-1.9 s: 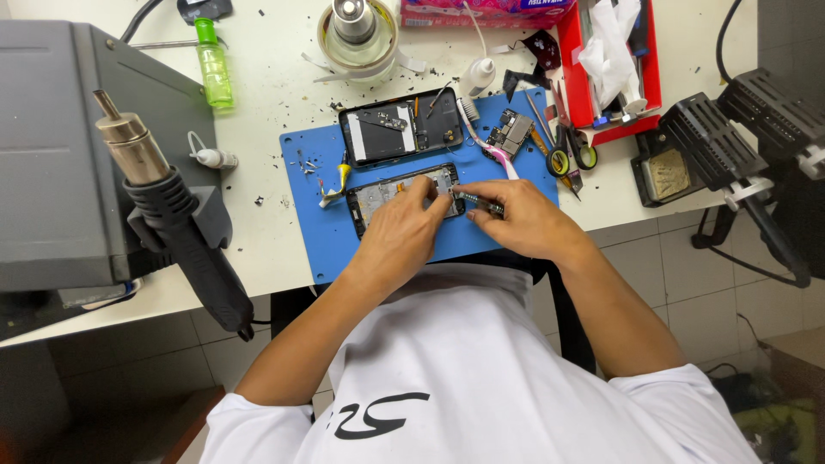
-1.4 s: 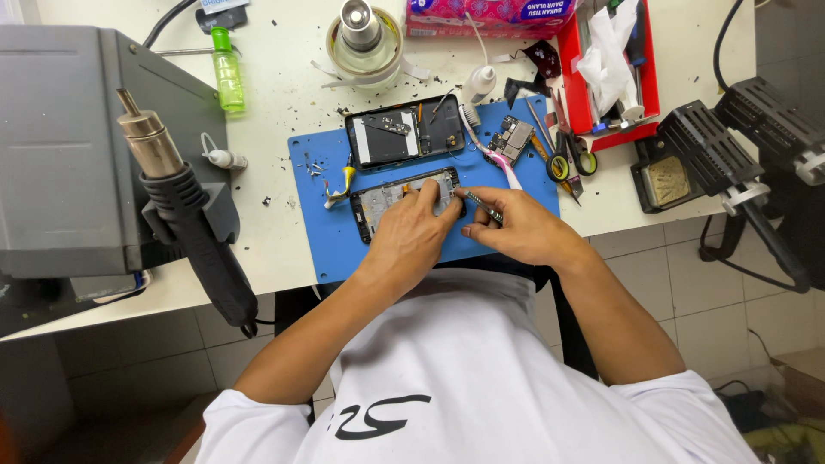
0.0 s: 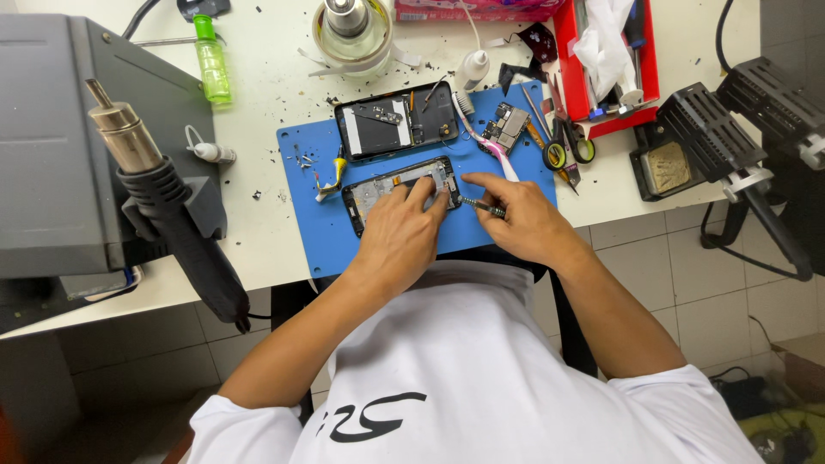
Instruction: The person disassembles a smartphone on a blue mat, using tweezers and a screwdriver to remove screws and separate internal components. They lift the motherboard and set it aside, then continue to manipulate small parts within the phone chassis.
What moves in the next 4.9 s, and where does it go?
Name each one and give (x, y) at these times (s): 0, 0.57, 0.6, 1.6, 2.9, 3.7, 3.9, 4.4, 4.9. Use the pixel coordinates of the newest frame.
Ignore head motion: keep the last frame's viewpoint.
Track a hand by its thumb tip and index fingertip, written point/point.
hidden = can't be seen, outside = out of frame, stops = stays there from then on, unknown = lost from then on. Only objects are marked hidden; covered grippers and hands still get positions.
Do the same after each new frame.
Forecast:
metal tweezers: (483, 206) (482, 209) (483, 209) (482, 165) (468, 151) (539, 149) stops
yellow precision screwdriver: (539, 139) (539, 139) (539, 139) (539, 139) (539, 139) (539, 139) (539, 139) (559, 173) (572, 173)
left hand: (430, 217)/(444, 196) (444, 225)/(437, 206) (446, 225)/(438, 204) (467, 228)/(460, 205) (430, 219)/(416, 229) (472, 222)/(463, 224) (507, 223)/(498, 219) (549, 174)/(549, 162) (545, 158)/(567, 137)
right hand: (481, 203)/(463, 179) (479, 210)/(450, 188) (477, 210)/(449, 188) (481, 192)/(484, 173) (458, 207)/(474, 160) (540, 186)/(549, 176) (551, 191)/(576, 173) (562, 193)/(576, 174) (584, 199)/(597, 177)

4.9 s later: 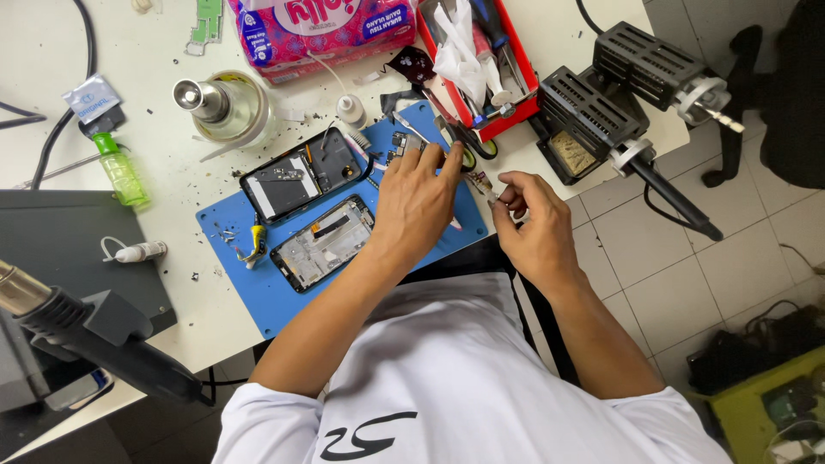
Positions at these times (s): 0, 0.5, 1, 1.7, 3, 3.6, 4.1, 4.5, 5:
yellow precision screwdriver: (478, 182) (486, 183) (496, 193) (482, 226) (456, 204) (406, 191) (377, 170) (361, 181) (355, 191)
left hand: (446, 175)/(458, 151) (486, 180)/(485, 182) (476, 175)/(479, 176) (445, 168)/(466, 156) (425, 149)/(442, 117) (402, 171)/(400, 150) (340, 164)/(345, 148) (321, 166)/(335, 169) (297, 162)/(326, 169)
right hand: (498, 203)/(500, 181) (510, 198)/(506, 188) (524, 204)/(523, 203) (524, 224)/(520, 224) (490, 192)/(488, 193) (417, 165)/(412, 140) (377, 190)/(373, 160) (364, 204)/(358, 174) (374, 202)/(371, 186)

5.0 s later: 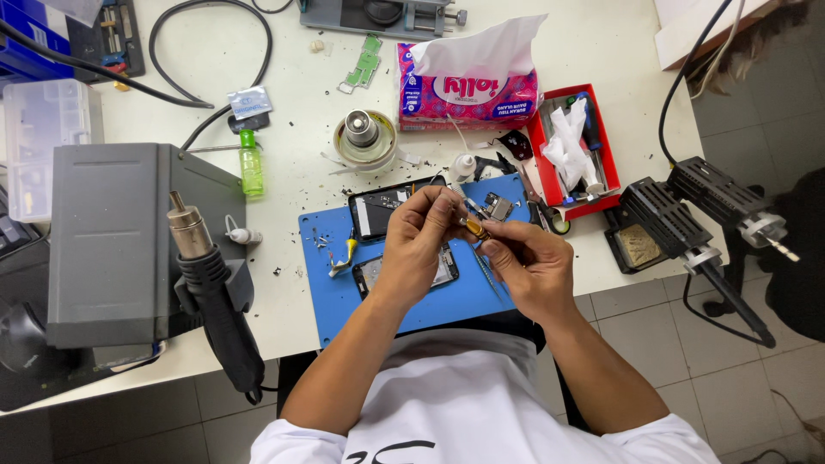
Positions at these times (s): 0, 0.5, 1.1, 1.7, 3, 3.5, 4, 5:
yellow precision screwdriver: (476, 229) (473, 229) (469, 230) (472, 231) (500, 252) (494, 264) (492, 265) hidden
left hand: (445, 194)/(461, 205) (436, 202)/(450, 211) (431, 200)/(446, 210) (433, 199)/(447, 211) (447, 287)/(443, 274) (451, 293)/(448, 273) stops
right hand: (485, 242)/(485, 229) (488, 241)/(484, 231) (480, 239)/(476, 231) (486, 239)/(480, 230) (496, 247)/(493, 248) (486, 262)/(487, 264) (481, 262)/(482, 264) (461, 259)/(449, 260)

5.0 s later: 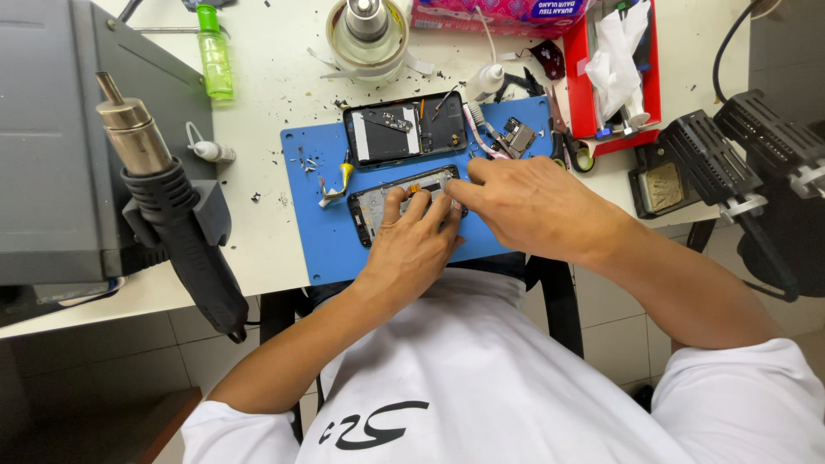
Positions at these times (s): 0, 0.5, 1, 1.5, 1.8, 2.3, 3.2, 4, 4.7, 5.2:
small narrow black circuit board: (388, 121) (388, 121) (388, 121) (388, 121) (388, 121) (388, 121) (388, 121) (404, 132) (466, 149) (474, 159)
left hand: (460, 238)/(454, 212) (459, 237)/(456, 211) (461, 232)/(456, 208) (460, 233)/(456, 210) (461, 234)/(456, 211) (460, 240)/(456, 213) (480, 220)/(461, 225) (387, 158)/(364, 125) (449, 155)/(452, 145) (454, 160)/(459, 151)
right hand: (479, 195)/(464, 196) (469, 195)/(437, 184) (470, 197)/(420, 178) (474, 201)/(425, 177) (471, 197)/(426, 174) (497, 199)/(470, 178) (487, 156)/(486, 136) (429, 123)/(422, 130) (486, 148)/(486, 150) (492, 160)/(495, 155)

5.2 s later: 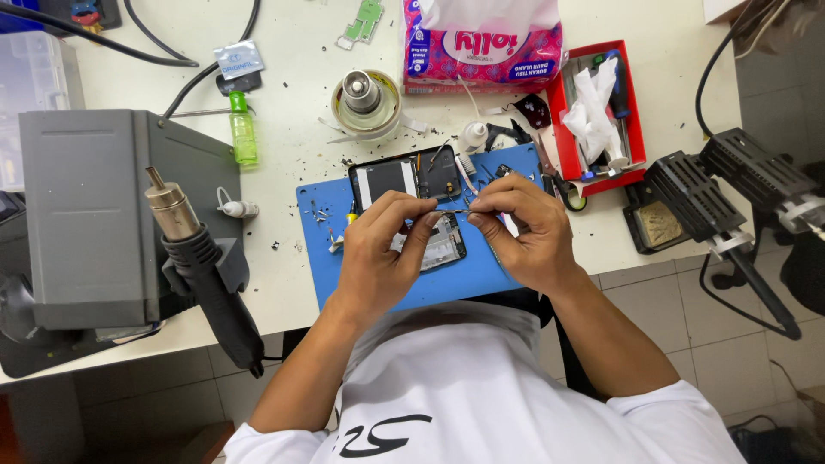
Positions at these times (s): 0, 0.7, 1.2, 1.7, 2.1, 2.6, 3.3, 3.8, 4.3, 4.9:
small narrow black circuit board: (450, 211) (464, 210) (462, 202) (462, 202) (456, 202) (457, 230) stops
left hand: (434, 212)/(437, 205) (442, 228)/(454, 216) (432, 220)/(447, 202) (442, 227)/(459, 216) (434, 226)/(459, 210) (388, 219)/(387, 201) (410, 245)/(409, 237) (440, 271)/(434, 269) (441, 263)/(441, 250) (447, 272)/(444, 247)
right hand: (470, 210)/(471, 206) (490, 195)/(488, 189) (486, 199)/(483, 183) (480, 196)/(480, 185) (468, 198)/(469, 175) (464, 218)/(454, 202) (467, 221)/(455, 205) (468, 223)/(457, 207) (469, 227)/(457, 210) (465, 231)/(457, 206)

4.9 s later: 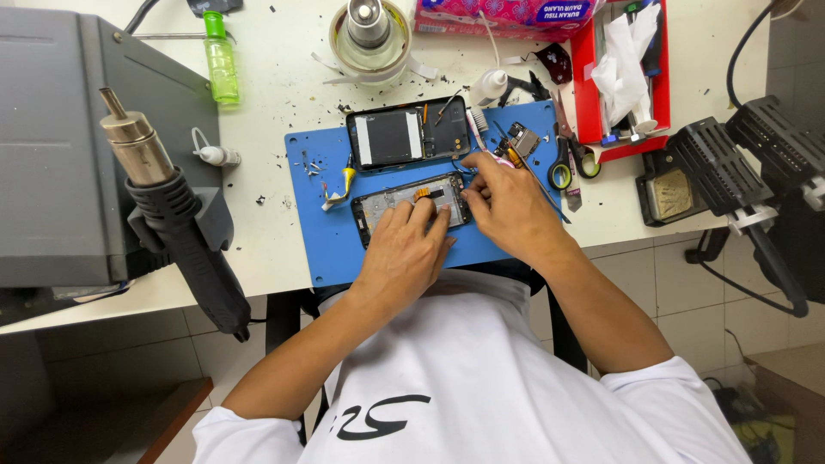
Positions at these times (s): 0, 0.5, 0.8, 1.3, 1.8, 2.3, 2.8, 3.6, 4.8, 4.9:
right hand: (471, 193)/(464, 166) (475, 200)/(467, 168) (469, 201)/(461, 168) (469, 200)/(466, 193) (465, 193)/(457, 183) (462, 189)/(454, 181) (462, 187)/(450, 180) (454, 195)/(449, 176) (457, 198)/(451, 186) (459, 197)/(455, 186)

